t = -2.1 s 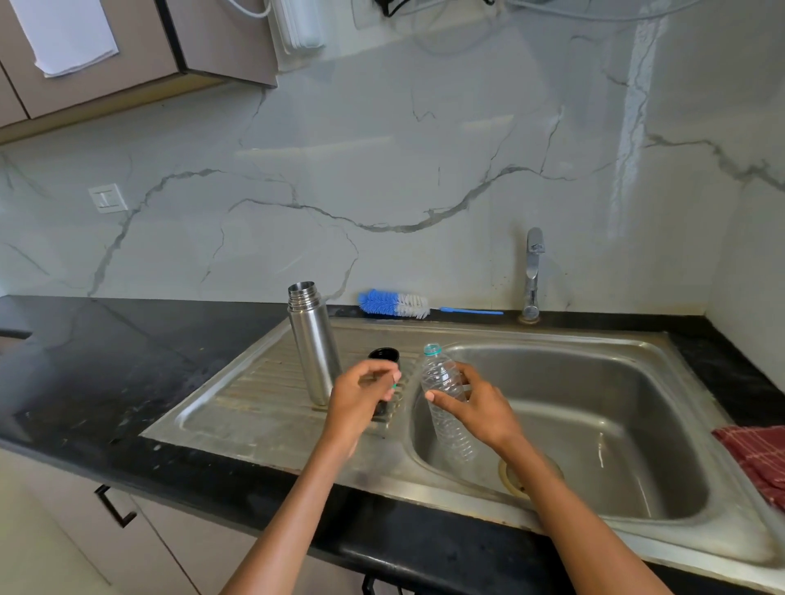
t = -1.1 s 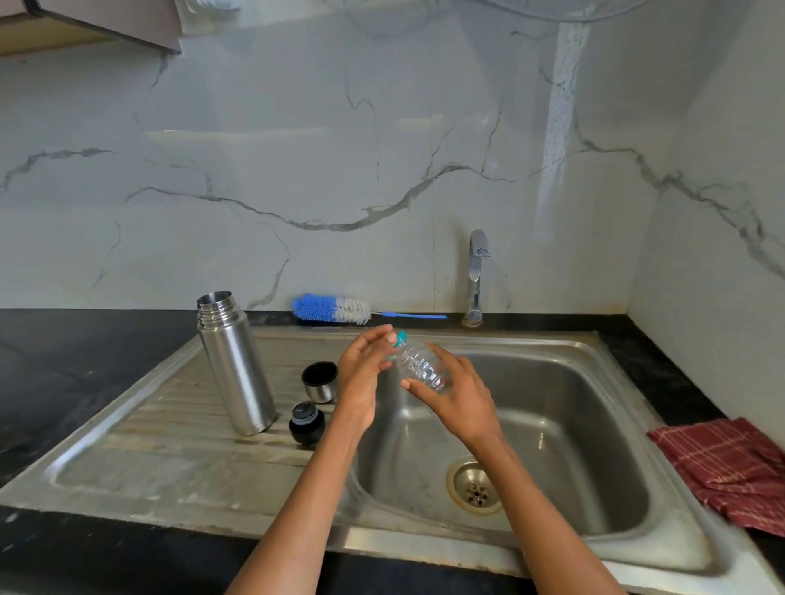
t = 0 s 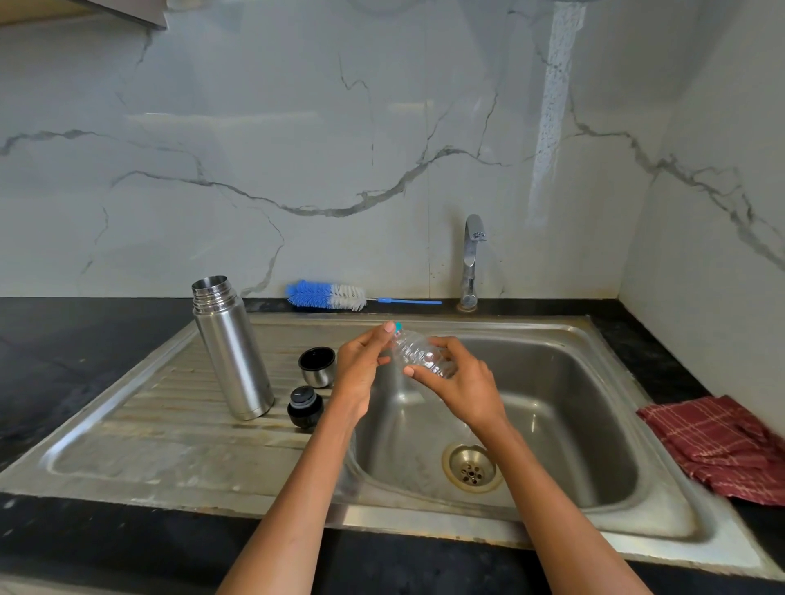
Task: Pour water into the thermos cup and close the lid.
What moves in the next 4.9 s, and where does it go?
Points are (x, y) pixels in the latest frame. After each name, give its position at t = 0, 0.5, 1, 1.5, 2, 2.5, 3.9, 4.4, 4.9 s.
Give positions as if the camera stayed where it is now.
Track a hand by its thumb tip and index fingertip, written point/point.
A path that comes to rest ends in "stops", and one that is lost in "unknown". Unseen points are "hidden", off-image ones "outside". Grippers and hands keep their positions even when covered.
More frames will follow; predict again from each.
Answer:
clear plastic water bottle: (432, 363) (438, 387) (438, 386) (435, 357) (545, 308) (535, 258) (517, 268) stops
teal bottle cap: (397, 326) (399, 320) (400, 314) (401, 307) (569, 250) (545, 215) (521, 223) stops
black thermos stopper: (304, 407) (304, 407) (304, 407) (304, 407) (304, 407) (304, 407) (304, 407) (304, 407) (312, 376)
left hand: (393, 326)/(401, 330) (399, 332)/(408, 336) (399, 330)/(410, 336) (392, 327)/(389, 320) (443, 359)/(436, 336) (458, 365)/(442, 337) (374, 330)/(375, 322) (245, 365)/(229, 351) (264, 342)/(199, 326)
right hand: (408, 369)/(425, 349) (407, 374)/(421, 353) (403, 376)/(420, 347) (425, 375)/(449, 345) (527, 312)/(548, 305) (518, 267)/(545, 261) (421, 372)/(428, 393) (311, 406)/(329, 381) (298, 396)/(316, 370)

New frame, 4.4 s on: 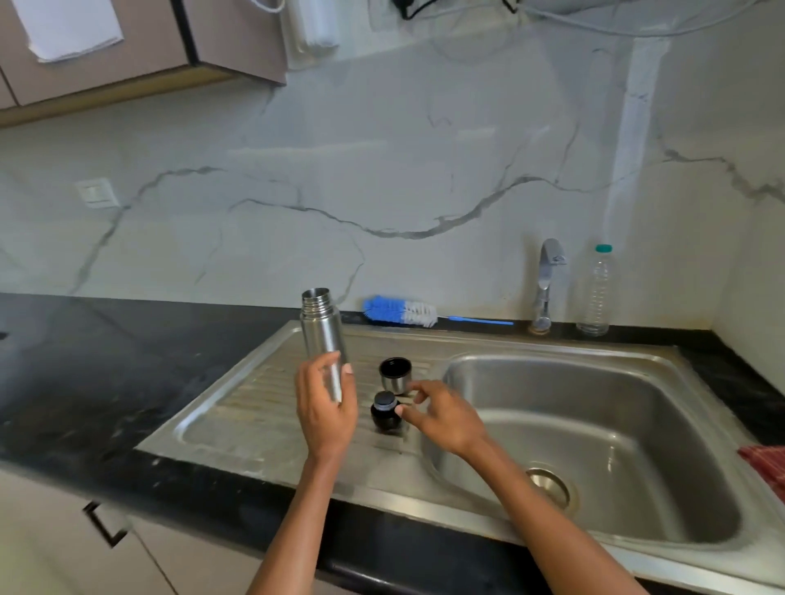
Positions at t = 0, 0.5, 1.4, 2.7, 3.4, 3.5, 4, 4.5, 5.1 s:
steel thermos flask: (324, 346) (328, 351) (376, 354) (507, 381) (510, 404) (509, 403) (507, 401) (502, 401) (503, 407)
black thermos stopper: (386, 411) (394, 382) (423, 280) (536, 307) (536, 327) (538, 327) (533, 317) (526, 316) (525, 319)
left hand: (345, 365)/(331, 352) (355, 348)/(301, 330) (398, 368)/(358, 326) (539, 383)/(501, 339) (538, 403)/(517, 360) (542, 404)/(516, 358) (540, 397)/(514, 357) (532, 396)/(514, 358) (534, 401)/(516, 362)
right hand: (394, 409)/(408, 389) (382, 399)/(397, 377) (426, 300)/(423, 260) (508, 311)/(518, 291) (515, 318)/(505, 313) (512, 315)/(509, 321) (503, 316)/(508, 318) (500, 328)/(495, 317) (499, 329)/(495, 322)

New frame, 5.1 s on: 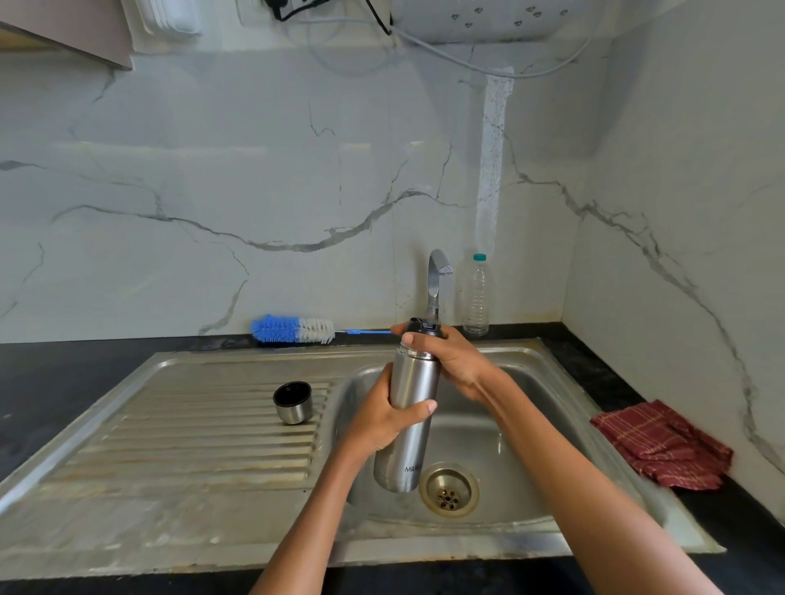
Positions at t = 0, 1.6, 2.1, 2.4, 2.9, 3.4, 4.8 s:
black thermos stopper: (422, 329) (390, 338) (402, 339) hidden hidden hidden hidden
steel thermos cup lid: (293, 402) (340, 283) (428, 313) (402, 332) (403, 341) (409, 340) (411, 340)
left hand: (436, 408)/(417, 371) (415, 391)/(385, 377) (424, 394)/(389, 375) (426, 394)/(389, 370) (425, 396)/(390, 373) (429, 397)/(394, 372) (431, 399)/(399, 369)
right hand: (398, 341)/(394, 334) (338, 265)/(344, 273) (424, 305)/(423, 313) (395, 330)/(404, 305) (398, 342)/(402, 314) (391, 346)/(399, 319) (403, 342)/(403, 317)

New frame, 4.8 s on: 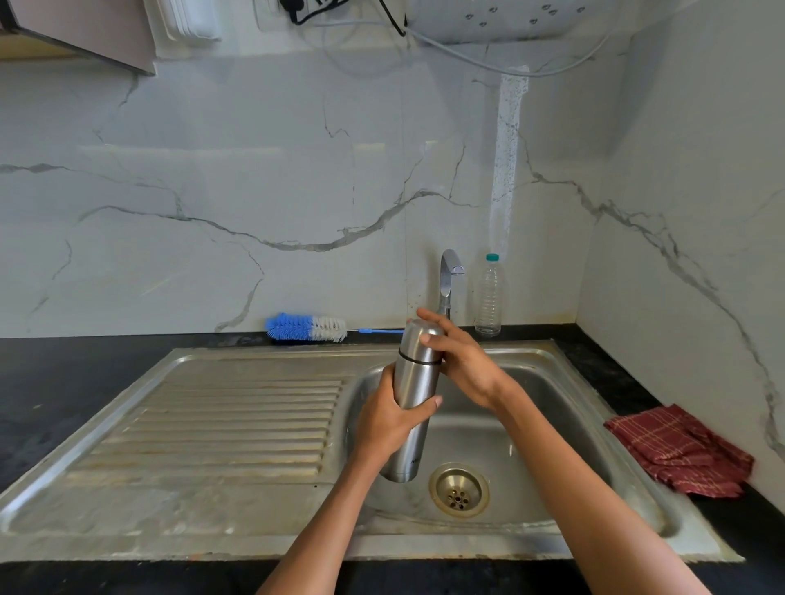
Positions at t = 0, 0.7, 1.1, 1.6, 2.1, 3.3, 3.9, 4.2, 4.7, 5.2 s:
steel thermos flask: (410, 413) (421, 426) (413, 419) (418, 419) (399, 404) (333, 376) (209, 360) (198, 352) (205, 331) (194, 331)
steel thermos cup lid: (422, 340) (434, 343) (416, 326) (416, 327) (397, 322) (346, 283) (213, 282) (206, 286) (207, 276) (182, 278)
left hand: (441, 398)/(409, 368) (450, 408)/(435, 377) (435, 395)/(431, 378) (443, 393)/(430, 375) (424, 373)/(391, 357) (255, 347)/(274, 336) (99, 407)/(109, 404) (126, 400)/(129, 395) (154, 405)/(141, 394) (156, 405)/(142, 392)
right hand: (414, 342)/(414, 316) (415, 334)/(417, 320) (410, 323)/(396, 303) (395, 324)/(401, 310) (427, 329)/(425, 320) (307, 377)/(333, 348) (171, 360)/(227, 337) (165, 351)/(216, 326) (177, 328)/(217, 312) (167, 333)/(207, 313)

